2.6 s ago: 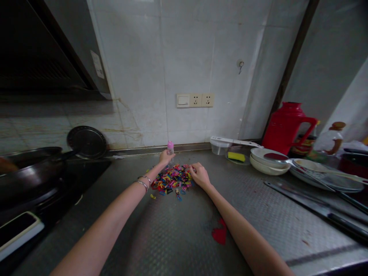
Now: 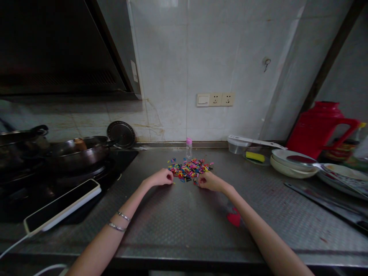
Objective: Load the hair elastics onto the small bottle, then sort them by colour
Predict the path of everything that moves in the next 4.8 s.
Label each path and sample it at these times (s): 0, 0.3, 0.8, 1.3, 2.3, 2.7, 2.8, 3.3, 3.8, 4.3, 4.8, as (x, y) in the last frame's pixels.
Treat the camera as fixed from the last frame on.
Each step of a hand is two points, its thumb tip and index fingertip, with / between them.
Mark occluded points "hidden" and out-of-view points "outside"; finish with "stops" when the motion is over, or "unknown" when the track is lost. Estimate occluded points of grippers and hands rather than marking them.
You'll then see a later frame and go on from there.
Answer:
blue hair elastic: (197, 185) (197, 185) (197, 185) (197, 185) (184, 185) stops
left hand: (171, 182)/(173, 184) (172, 185)/(172, 185) (172, 185)/(171, 185) (172, 185)/(171, 185) (181, 186)/(183, 186) (180, 182)/(181, 182) (180, 180)/(180, 181) (178, 178)/(179, 179) (177, 177)/(178, 178) (178, 179)/(180, 179) (180, 181)/(181, 181)
right hand: (202, 185)/(200, 187) (201, 182)/(199, 184) (192, 181)/(188, 183) (193, 183)/(191, 182) (202, 183)/(200, 185) (204, 181)/(202, 181) (204, 182)/(201, 182) (206, 182)/(205, 184) (200, 179)/(199, 182) (185, 186)/(183, 185) (197, 176)/(194, 177)

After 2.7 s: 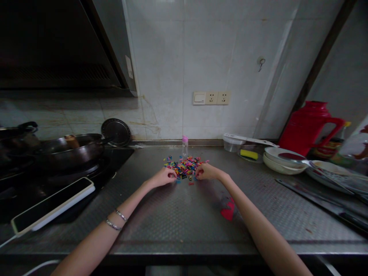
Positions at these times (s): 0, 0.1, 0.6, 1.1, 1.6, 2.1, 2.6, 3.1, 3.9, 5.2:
right hand: (199, 178)/(197, 178) (199, 179)/(197, 179) (201, 179)/(200, 181) (196, 177)/(194, 179) (181, 183)/(179, 182) (192, 174)/(190, 174) (193, 178)/(188, 177) (192, 177)/(190, 179) (202, 179)/(200, 181) (205, 178)/(204, 180)

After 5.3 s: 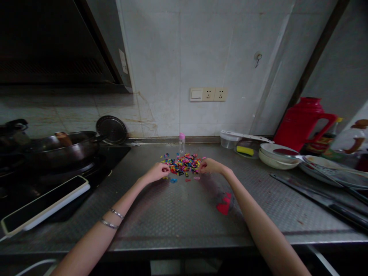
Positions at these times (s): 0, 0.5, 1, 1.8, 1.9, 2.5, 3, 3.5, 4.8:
black hair elastic: hidden hidden hidden hidden hidden (180, 171) (161, 172) (158, 178) (157, 179)
left hand: (169, 173)/(170, 174) (167, 169)/(167, 170) (164, 169)/(166, 170) (170, 168)/(170, 169) (175, 169)/(175, 167) (180, 173)/(179, 175) (163, 172)/(162, 173) (157, 179)/(156, 179) (154, 182)/(154, 180)
right hand: (202, 172)/(200, 174) (201, 172)/(199, 175) (201, 171)/(199, 172) (196, 167)/(194, 166) (192, 166)/(190, 165) (185, 170)/(182, 170) (198, 166)/(196, 166) (177, 171)/(174, 172) (201, 169)/(199, 169)

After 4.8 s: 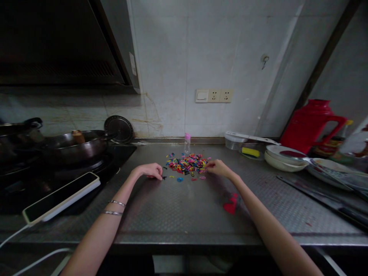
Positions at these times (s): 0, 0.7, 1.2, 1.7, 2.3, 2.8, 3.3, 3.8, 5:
left hand: (162, 180)/(161, 178) (162, 164)/(160, 167) (160, 165)/(162, 164) (163, 168)/(163, 166) (163, 169)/(164, 170) (163, 175)/(164, 178) (164, 173)/(165, 176) (164, 171)/(165, 174) (183, 177)/(185, 177)
right hand: (207, 169)/(205, 169) (207, 170)/(206, 171) (207, 172)/(206, 174) (208, 176)/(206, 178) (206, 170)/(203, 170) (195, 172)/(194, 172) (194, 174)/(193, 174) (195, 175)/(192, 175) (188, 175)/(184, 172)

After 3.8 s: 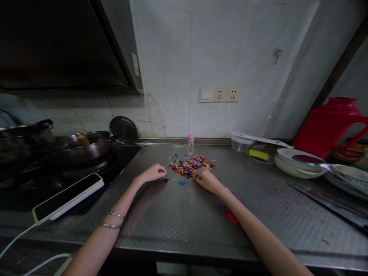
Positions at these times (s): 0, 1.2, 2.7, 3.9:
left hand: (166, 174)/(167, 177) (185, 181)/(187, 181) (171, 171)/(174, 170) (163, 167)/(165, 166)
right hand: (197, 178)/(194, 179) (190, 180)/(186, 176) (195, 179)/(196, 179) (168, 176)/(167, 177)

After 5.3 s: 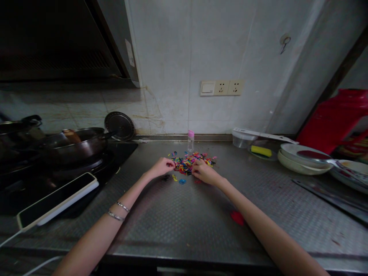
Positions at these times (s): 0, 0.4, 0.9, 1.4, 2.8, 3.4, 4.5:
left hand: (175, 168)/(176, 169) (181, 172)/(182, 170) (183, 174)/(185, 175) (165, 171)/(165, 173) (165, 162)/(164, 164) stops
right hand: (193, 173)/(193, 175) (192, 171)/(191, 172) (190, 173)/(188, 174) (203, 170)/(201, 171) (209, 172)/(207, 173) (210, 169)/(209, 171) (212, 177)/(211, 178)

